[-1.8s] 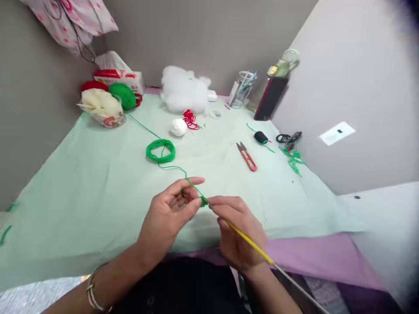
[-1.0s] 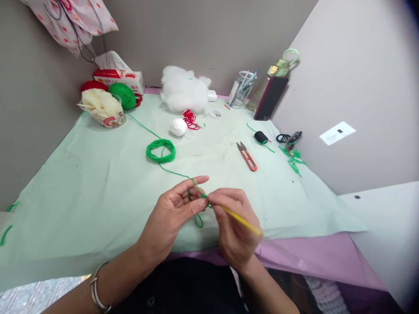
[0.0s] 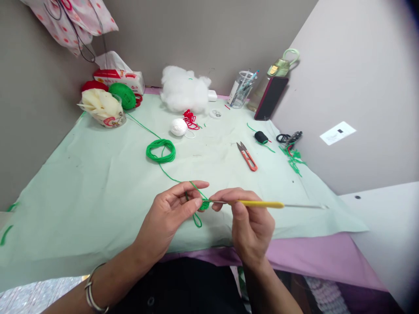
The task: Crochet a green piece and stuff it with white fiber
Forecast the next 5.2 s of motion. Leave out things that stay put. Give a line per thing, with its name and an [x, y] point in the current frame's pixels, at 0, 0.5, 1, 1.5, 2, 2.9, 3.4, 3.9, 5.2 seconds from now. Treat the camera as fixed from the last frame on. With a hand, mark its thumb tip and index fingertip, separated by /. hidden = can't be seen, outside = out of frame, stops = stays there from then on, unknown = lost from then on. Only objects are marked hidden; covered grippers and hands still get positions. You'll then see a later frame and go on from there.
yellow-handled crochet hook: [259, 204] [258, 239] [260, 202] [263, 211] [224, 185] [218, 149] [197, 176] [190, 174] [195, 182]
small green crochet piece: [204, 206] [206, 202] [204, 202] [199, 197] [197, 195] [192, 155] [189, 156] [183, 153] [186, 160]
left hand: [202, 196]/[207, 185] [207, 199]/[208, 185] [205, 195]/[210, 180] [203, 191]/[209, 181] [201, 185]/[196, 191] [202, 143]/[195, 152] [195, 147]/[189, 152] [194, 150]/[187, 153] [195, 160]/[186, 162]
right hand: [234, 200]/[222, 199] [226, 218]/[211, 210] [238, 198]/[226, 196] [230, 201]/[220, 195] [204, 200]/[205, 193] [207, 157]/[206, 169] [199, 146]/[199, 156] [191, 142]/[194, 155] [192, 143]/[197, 158]

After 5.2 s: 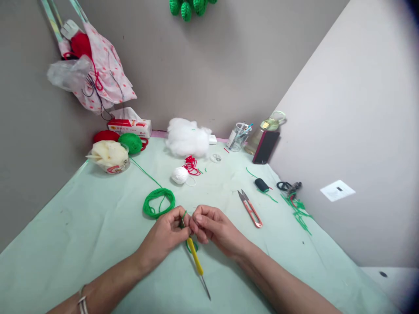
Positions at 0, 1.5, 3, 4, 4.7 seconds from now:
yellow-handled crochet hook: [195, 257] [200, 270] [199, 267] [197, 269] [197, 263]
left hand: [196, 225]/[187, 227] [193, 229]/[190, 224] [193, 225]/[191, 226] [192, 225]/[184, 220] [186, 220]/[181, 217]
right hand: [195, 213]/[199, 225] [193, 224]/[191, 227] [193, 225]/[193, 228] [195, 227]/[196, 233] [248, 203]/[245, 207]

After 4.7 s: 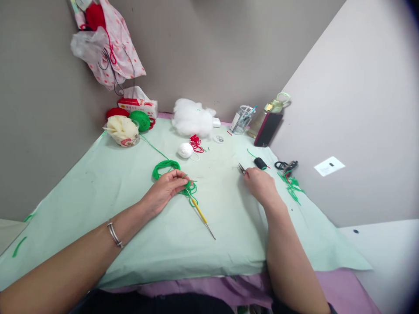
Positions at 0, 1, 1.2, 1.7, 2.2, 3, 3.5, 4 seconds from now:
yellow-handled crochet hook: [200, 211] [202, 214] [201, 213] [217, 197] [237, 206] [262, 211] [254, 212] [260, 212]
small green crochet piece: [189, 187] [190, 187] [189, 185] [188, 193] [201, 202] [236, 214] [229, 216] [231, 214]
red thread snips: [247, 177] [209, 180] [222, 172] [229, 174] stops
left hand: [192, 180]/[187, 178] [193, 181]/[189, 177] [191, 180]/[187, 177] [194, 184]/[191, 182] [212, 203]/[205, 193] [201, 204]/[204, 187] unknown
right hand: [246, 175]/[243, 179] [206, 179]/[206, 185] [209, 185]/[203, 178] [197, 195]/[190, 195] [212, 197]/[204, 194] [239, 205]/[238, 203] [231, 204]/[235, 205] [233, 204]/[237, 205]

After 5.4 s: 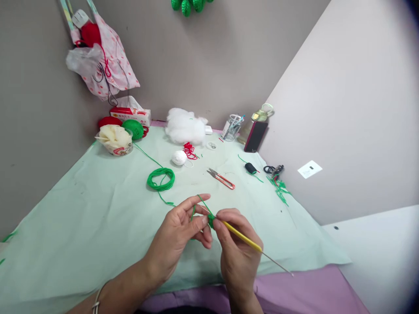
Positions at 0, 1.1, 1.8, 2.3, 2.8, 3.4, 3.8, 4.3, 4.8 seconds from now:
yellow-handled crochet hook: [243, 237] [245, 230] [251, 229] [247, 227] [244, 229] [249, 216] [255, 249] [257, 251] [226, 271]
left hand: [213, 213]/[212, 196] [210, 209]/[210, 194] [213, 213]/[205, 188] [211, 214]/[202, 187] [209, 215]/[202, 189] [209, 215]/[204, 190] [208, 214]/[194, 185] [208, 213]/[194, 185] [212, 217]/[199, 189]
right hand: [215, 219]/[218, 220] [219, 217]/[216, 217] [228, 219]/[222, 215] [226, 221]/[218, 216] [224, 216]/[218, 213] [238, 213]/[222, 217] [228, 232]/[216, 227] [230, 232]/[216, 229] [216, 234]/[206, 227]

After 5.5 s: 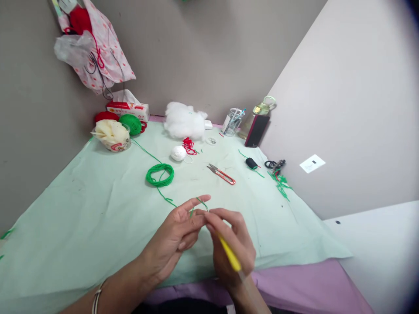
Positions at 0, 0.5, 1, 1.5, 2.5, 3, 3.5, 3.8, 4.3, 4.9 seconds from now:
yellow-handled crochet hook: [228, 251] [250, 213] [261, 243] [258, 224] [255, 222] [256, 218] [249, 213] [257, 224] [234, 258] [234, 248]
right hand: [216, 223]/[208, 217] [234, 208]/[221, 211] [231, 227]/[219, 221] [239, 217]/[224, 217] [237, 216]/[224, 217] [235, 214]/[223, 214] [238, 210]/[223, 215] [238, 219]/[224, 218] [215, 231]/[206, 222] [216, 223]/[209, 215]

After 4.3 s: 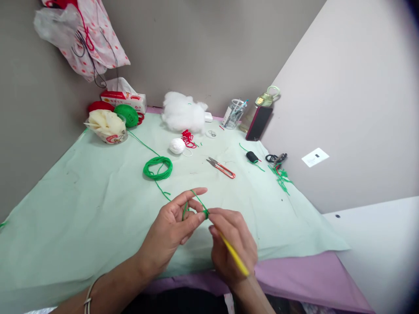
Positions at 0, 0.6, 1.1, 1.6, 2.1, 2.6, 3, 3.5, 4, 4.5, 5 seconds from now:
yellow-handled crochet hook: [234, 253] [233, 242] [252, 214] [257, 236] [249, 216] [253, 209] [251, 211] [241, 259] [256, 219] [257, 239] [253, 215]
left hand: [210, 210]/[208, 191] [212, 205]/[211, 191] [212, 208]/[213, 195] [209, 209]/[209, 194] [207, 206]/[210, 192] [206, 206]/[210, 194] [212, 211]/[215, 198] [211, 213]/[208, 194] [209, 208]/[208, 191] [209, 211]/[208, 193] [209, 209]/[211, 194]
right hand: [214, 226]/[205, 216] [215, 217]/[207, 209] [228, 205]/[217, 204] [228, 221]/[214, 214] [233, 209]/[220, 208] [237, 207]/[224, 206] [228, 208]/[220, 207] [215, 226]/[204, 221] [233, 213]/[221, 210] [224, 223]/[212, 219] [229, 209]/[219, 210]

